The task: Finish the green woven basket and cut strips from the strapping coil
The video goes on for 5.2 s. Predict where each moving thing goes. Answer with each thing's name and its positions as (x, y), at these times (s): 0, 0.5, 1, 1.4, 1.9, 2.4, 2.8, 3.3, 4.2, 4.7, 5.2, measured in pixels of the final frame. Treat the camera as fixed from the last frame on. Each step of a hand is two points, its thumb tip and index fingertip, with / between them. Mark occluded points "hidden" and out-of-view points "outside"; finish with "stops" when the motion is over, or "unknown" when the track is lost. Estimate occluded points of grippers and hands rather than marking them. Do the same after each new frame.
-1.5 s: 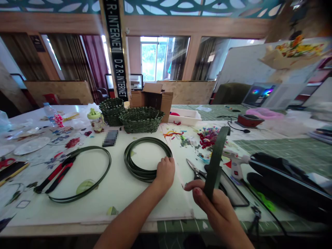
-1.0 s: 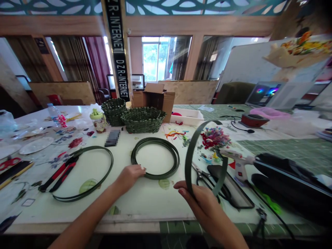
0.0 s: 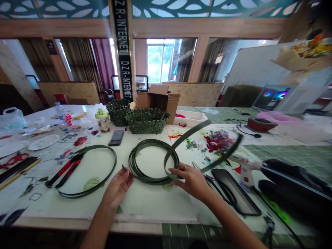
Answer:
green strapping strip: (170, 156) (163, 180) (172, 189) (166, 219) (172, 203) (172, 198) (172, 196) (178, 201) (172, 187) (167, 180) (146, 185)
left hand: (129, 172)/(127, 169) (119, 168)/(120, 165) (118, 165)/(118, 160) (126, 164)/(128, 159) (125, 161)/(126, 159) (122, 163)/(124, 170) (122, 164)/(125, 171) (126, 166)/(128, 172) (115, 162)/(113, 162) (107, 153)/(107, 153) (130, 174)/(132, 182)
right hand: (174, 178)/(169, 169) (164, 181)/(169, 179) (158, 193)/(157, 176) (158, 227)/(167, 223) (166, 208)/(173, 203) (162, 205)/(161, 207) (163, 204)/(162, 206) (143, 202)/(142, 190) (153, 196)/(158, 202) (162, 183)/(166, 190) (142, 190)/(142, 190)

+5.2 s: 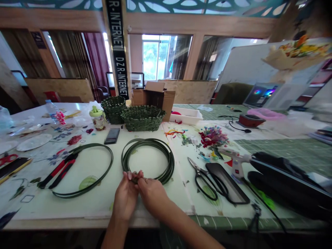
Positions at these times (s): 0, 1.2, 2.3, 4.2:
green strapping coil: (150, 160) (150, 157) (147, 164) (152, 151)
green strapping strip: (143, 181) (130, 165) (114, 169) (84, 157)
black-handled scissors: (202, 178) (202, 178) (202, 178) (167, 209)
left hand: (127, 171)/(128, 179) (127, 161)/(130, 163) (135, 176)/(138, 175) (125, 162)/(125, 163)
right hand: (139, 187)/(139, 187) (137, 172)/(138, 173) (157, 187)/(156, 164) (172, 222)/(158, 212)

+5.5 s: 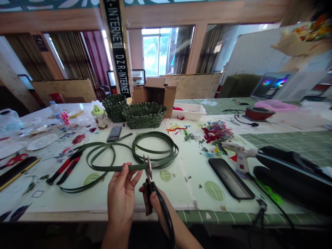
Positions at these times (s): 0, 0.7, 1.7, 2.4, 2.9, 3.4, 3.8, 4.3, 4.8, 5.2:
green strapping strip: (88, 158) (82, 161) (115, 157) (130, 167) (183, 137) (171, 135) (80, 163) (87, 155) (88, 142) (84, 148)
green strapping strip: hidden (90, 172) (112, 159) (96, 184) (77, 125) (95, 145) (85, 184) stops
black-handled scissors: (153, 188) (155, 189) (205, 176) stops
left hand: (127, 165)/(128, 164) (124, 169)/(126, 169) (150, 194)/(152, 192) (92, 172)/(94, 171) (88, 162)/(89, 168) (105, 167)/(103, 163) (111, 197)/(121, 201) (114, 191)/(123, 199) (115, 180)/(121, 185) (108, 188)/(116, 189)
right hand: (151, 190)/(141, 192) (154, 196)/(152, 208) (135, 192)/(132, 195) (160, 199)/(152, 193) (187, 180)/(183, 178) (185, 185)/(177, 181) (164, 175)/(161, 159) (144, 165)/(149, 162) (161, 158)/(159, 159) (137, 161)/(137, 164)

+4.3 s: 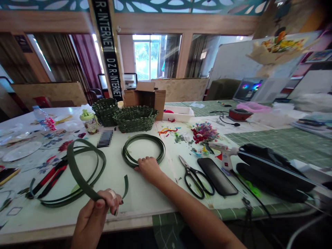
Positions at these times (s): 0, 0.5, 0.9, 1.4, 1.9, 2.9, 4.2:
green strapping coil: (144, 151) (143, 153) (142, 152) (142, 153) (143, 156) (149, 158) (146, 160)
green strapping strip: (72, 163) (73, 149) (69, 155) (46, 160) (138, 125) (93, 156) (54, 166)
left hand: (101, 199)/(111, 207) (103, 187)/(109, 192) (94, 196)/(104, 197) (81, 190)/(96, 196) (140, 160)/(144, 160) (117, 168)/(122, 164) (75, 165)/(80, 168)
right hand: (136, 169)/(141, 165) (151, 160)/(150, 162) (128, 166)/(128, 168) (162, 148)/(162, 152) (158, 137)/(158, 142) (133, 176)/(130, 177) (169, 136)/(165, 133)

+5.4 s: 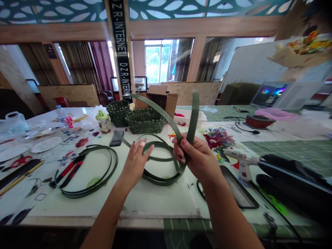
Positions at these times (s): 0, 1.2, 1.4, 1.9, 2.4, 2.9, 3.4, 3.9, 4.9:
green strapping strip: (182, 149) (152, 174) (155, 174) (163, 182) (170, 184) (173, 174) (169, 177) (173, 164) (160, 180)
left hand: (150, 158)/(156, 150) (140, 165)/(160, 169) (142, 167)/(161, 173) (149, 170)/(163, 183) (146, 171)/(158, 183) (137, 170)/(144, 184) (112, 171)/(109, 179) (111, 157)/(109, 164) (168, 191)/(170, 178)
right hand: (180, 139)/(173, 142) (167, 191)/(161, 191) (168, 190)/(163, 194) (167, 189)/(165, 196) (167, 191)/(166, 193) (159, 190)/(156, 188) (151, 204)/(153, 206) (171, 171)/(174, 173) (175, 179)/(175, 186)

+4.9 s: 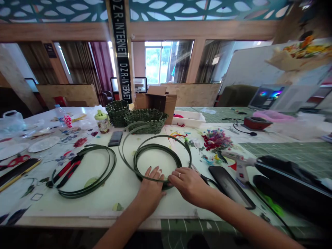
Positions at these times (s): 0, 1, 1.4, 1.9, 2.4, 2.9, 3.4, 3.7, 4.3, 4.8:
green strapping coil: (157, 166) (151, 171) (151, 170) (152, 169) (154, 157) stops
green strapping strip: (158, 180) (161, 164) (159, 169) (159, 169) (137, 175) (111, 177) (109, 170) (128, 172) (127, 167) (136, 144)
left hand: (166, 191)/(168, 178) (129, 169)/(135, 157) (133, 182)/(134, 159) (154, 196)/(154, 187) (151, 182)/(154, 169) (122, 185)/(125, 191) (114, 177)/(117, 180) (140, 196)/(138, 183) (158, 188)/(161, 176) (150, 172)/(146, 184)
right hand: (173, 179)/(173, 186) (169, 170)/(169, 175) (168, 176)/(167, 180) (169, 176)/(167, 179) (156, 183)/(156, 188) (141, 194)/(140, 195) (159, 187)/(159, 192) (158, 187)/(156, 192) (162, 180)/(160, 179) (204, 190)/(209, 189)

